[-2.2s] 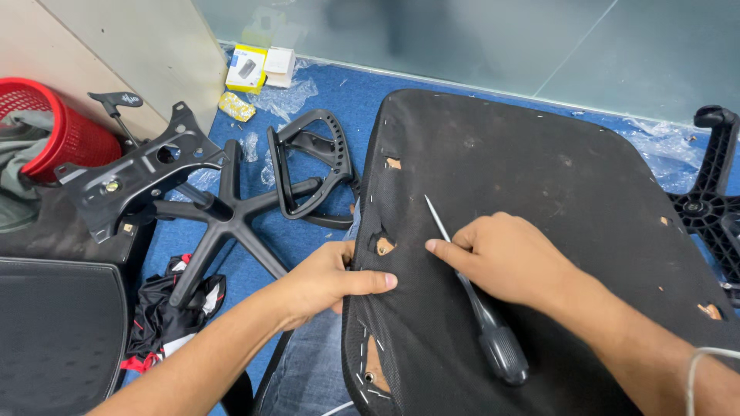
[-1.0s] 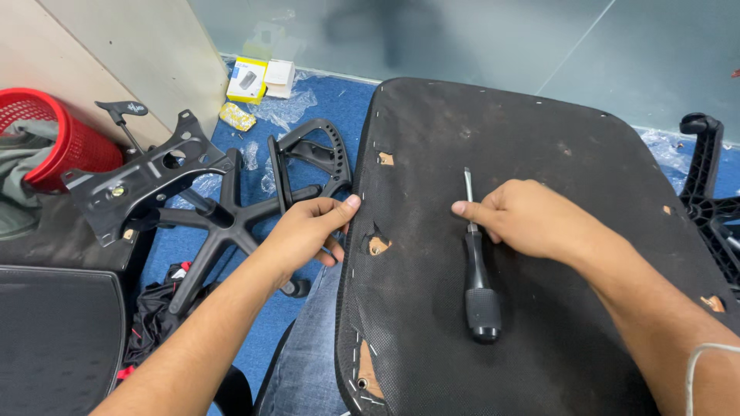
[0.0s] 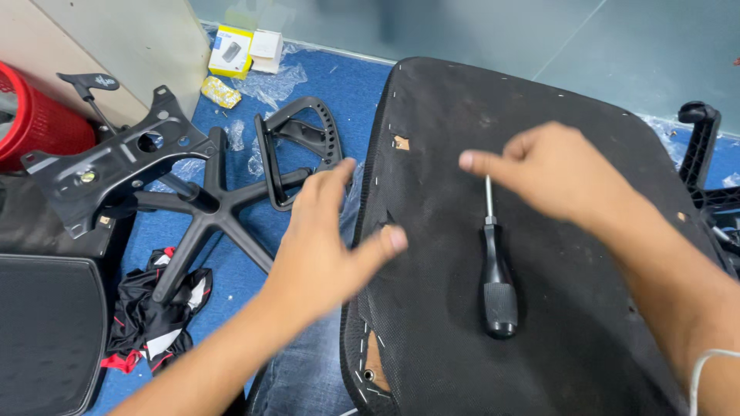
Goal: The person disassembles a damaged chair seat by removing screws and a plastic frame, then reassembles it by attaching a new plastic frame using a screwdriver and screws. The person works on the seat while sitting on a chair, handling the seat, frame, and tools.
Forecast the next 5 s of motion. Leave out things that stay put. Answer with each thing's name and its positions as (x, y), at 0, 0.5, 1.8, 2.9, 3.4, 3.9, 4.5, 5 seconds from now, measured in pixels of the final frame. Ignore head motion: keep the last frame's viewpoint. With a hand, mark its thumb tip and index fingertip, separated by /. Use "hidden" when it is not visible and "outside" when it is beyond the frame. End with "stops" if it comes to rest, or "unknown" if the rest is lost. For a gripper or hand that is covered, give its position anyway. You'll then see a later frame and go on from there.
black fabric chair seat: (532, 243) (552, 246) (535, 224) (495, 198) (491, 199) (487, 199) (496, 169) (527, 178)
black-handled screwdriver: (495, 257) (498, 247) (440, 133) (386, 126) (387, 119) (388, 112) (400, 112) (429, 152)
black plastic armrest frame: (301, 150) (301, 150) (301, 150) (303, 139) (300, 147) (305, 136) (329, 129) (319, 129)
left hand: (398, 240)/(356, 181) (432, 368)/(430, 279) (350, 159)/(349, 167) (309, 197)/(299, 181) (298, 205)/(286, 184) (305, 184)/(298, 186) (360, 161)/(329, 174) (336, 173)/(335, 182)
right hand: (467, 167)/(515, 188) (471, 224)/(512, 235) (426, 118)/(444, 135) (377, 113)/(399, 113) unknown

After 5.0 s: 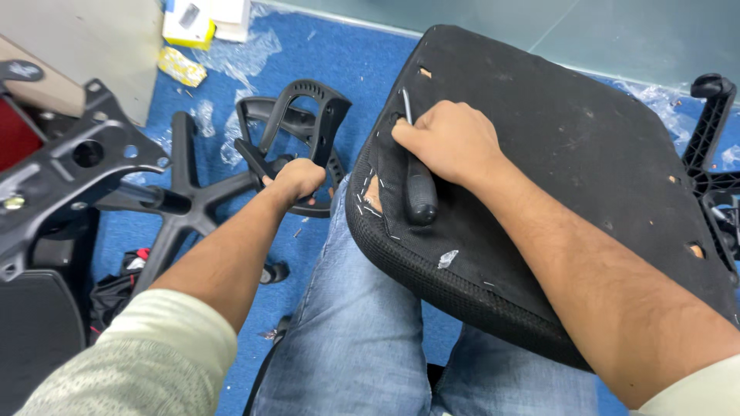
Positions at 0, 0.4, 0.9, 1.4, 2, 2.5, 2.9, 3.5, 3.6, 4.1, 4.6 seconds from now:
black fabric chair seat: (538, 191) (575, 208) (590, 212) (590, 212) (587, 186) (585, 228) (562, 268) (525, 230) (519, 230) (495, 254) (544, 296)
black-handled screwdriver: (416, 168) (466, 176) (580, 146) (617, 169) (629, 160) (623, 212) (624, 275) (730, 192) (732, 196) outside (695, 173)
black plastic armrest frame: (295, 133) (319, 61) (514, 26) (553, 86) (560, 83) (544, 161) (526, 241) (501, 255) stops
left hand: (321, 179)/(322, 188) (345, 139)/(331, 137) (423, 151)/(418, 133) (454, 193)/(448, 181) (398, 96)/(423, 127) (371, 182)/(392, 221) (329, 240)/(349, 255) (316, 240)/(336, 195) (316, 241)/(336, 200) (297, 239)/(321, 207) (316, 146)/(323, 121)
right hand: (399, 127)/(417, 151) (454, 133)/(468, 164) (615, 89)/(587, 119) (616, 116)/(619, 90) (608, 121)/(608, 97) (605, 165)/(601, 146) (590, 236)/(568, 181) (663, 154)/(685, 183) (660, 158)/(676, 186) (671, 242)/(716, 279) (633, 89)/(656, 142)

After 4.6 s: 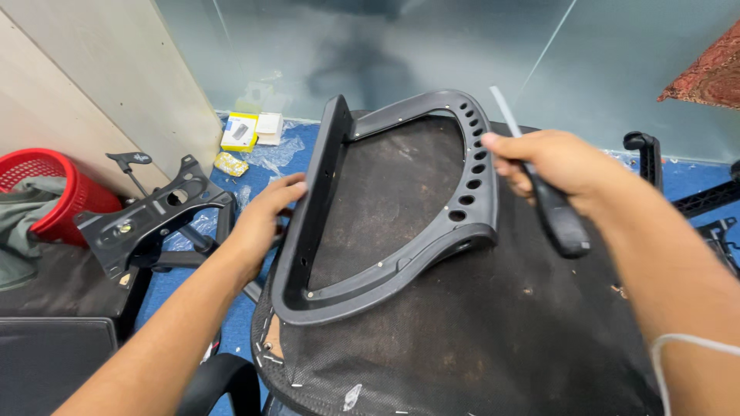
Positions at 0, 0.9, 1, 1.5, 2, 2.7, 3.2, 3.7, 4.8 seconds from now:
black fabric chair seat: (457, 277) (464, 258) stops
black-handled screwdriver: (540, 187) (551, 200) (548, 197) (546, 199) (547, 201) (543, 203) (540, 203) (533, 203) (534, 204)
black plastic armrest frame: (387, 208) (395, 202) (392, 190) (340, 108) (277, 117) (308, 131) (234, 130) (282, 212) (302, 249)
left hand: (299, 188)/(309, 179) (332, 188)/(337, 197) (325, 183)/(337, 185) (273, 107)/(290, 84) (213, 96)/(226, 68) (246, 129)/(256, 113) (219, 138)/(208, 116) (315, 191)/(296, 192) (323, 214)/(329, 213)
right hand: (489, 142)/(511, 171) (541, 142)/(538, 170) (536, 145)/(534, 174) (530, 146)/(530, 176) (530, 149)/(529, 178) (522, 155)/(524, 181) (520, 155)/(521, 179) (512, 156)/(514, 180) (511, 160)/(513, 185)

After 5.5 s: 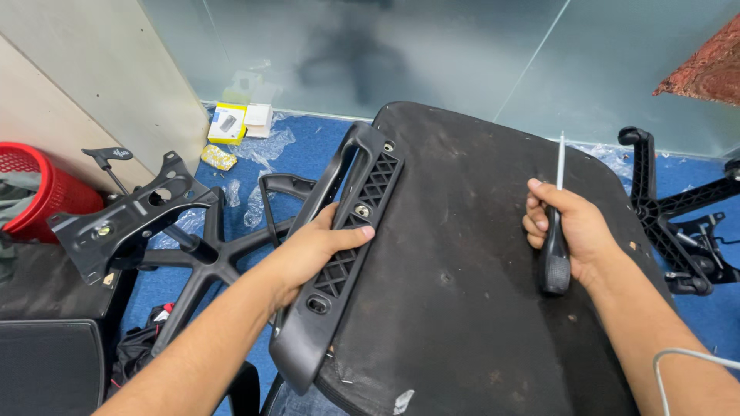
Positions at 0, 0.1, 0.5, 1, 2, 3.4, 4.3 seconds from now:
black-handled screwdriver: (556, 225) (557, 225) (453, 218) (443, 194) (419, 228) stops
black plastic armrest frame: (341, 248) (342, 251) (332, 249) (351, 204) (350, 215) (338, 226) (347, 220)
left hand: (370, 231)/(365, 212) (370, 229)/(358, 215) (343, 232)/(358, 256) (369, 194)/(377, 209) (310, 230)/(320, 260) (340, 347)/(287, 264) (323, 343)/(291, 259)
right hand: (537, 180)/(537, 202) (532, 181)/(535, 202) (417, 186)/(408, 191) (417, 156)/(408, 150) (380, 210)/(376, 183) (376, 224)/(363, 200) (383, 217)/(371, 196)

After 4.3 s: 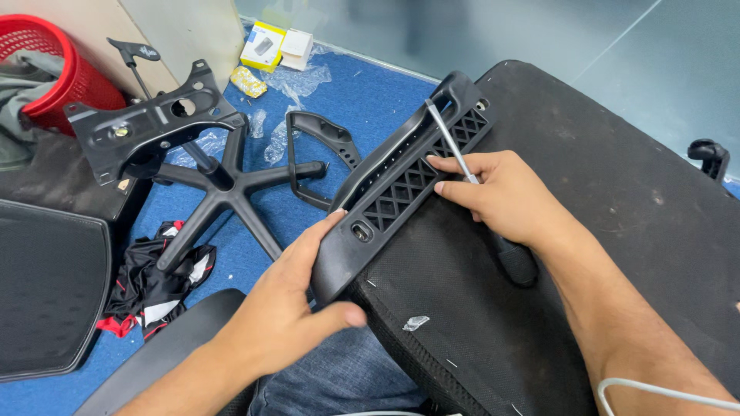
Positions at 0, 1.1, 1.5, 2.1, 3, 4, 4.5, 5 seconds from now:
black-handled screwdriver: (486, 208) (552, 207) (570, 218) stops
black plastic armrest frame: (402, 185) (396, 164) (398, 165) (392, 164) (390, 176) (388, 176) (392, 175) (395, 174)
single metal screw: hidden hidden hidden (527, 156) (493, 164) (372, 227) (365, 238) (362, 241)
left hand: (360, 319)/(334, 219) (342, 221)/(371, 192) (343, 228)/(370, 189) (328, 227)/(363, 198) (327, 233)/(366, 206) (326, 247)/(366, 214) (324, 247)/(367, 223) (322, 244)/(368, 224)
right hand: (441, 188)/(430, 160) (483, 166)/(489, 175) (521, 163)/(509, 154) (509, 158)/(500, 146) (489, 149)/(483, 141) (374, 227)/(364, 212) (362, 240)/(351, 226) (358, 248)/(351, 232)

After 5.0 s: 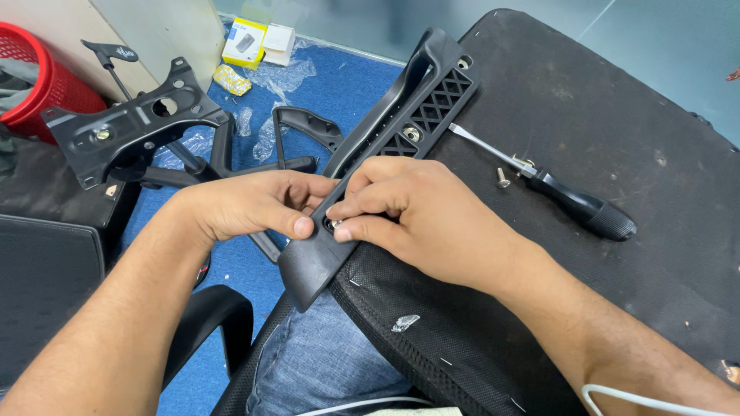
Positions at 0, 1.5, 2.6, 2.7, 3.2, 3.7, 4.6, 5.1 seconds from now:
black-handled screwdriver: (552, 187) (552, 187) (543, 155) (553, 151) (623, 97) (504, 13) (448, 40) (437, 52)
black plastic armrest frame: (379, 159) (382, 151) (375, 147) (375, 147) (387, 143) (385, 135) (377, 131) (377, 130)
single metal screw: (336, 223) (324, 205) stops
left hand: (305, 234)/(356, 213) (335, 206)/(363, 185) (346, 212)/(367, 174) (346, 222)/(366, 164) (375, 244)/(355, 143) (373, 230)/(342, 149) (370, 224)/(341, 145) (372, 222)/(341, 142)
right hand: (341, 235)/(333, 219) (397, 185)/(379, 155) (573, 187)/(582, 168) (577, 177)/(581, 155) (681, 78)/(701, 53) outside outside outside

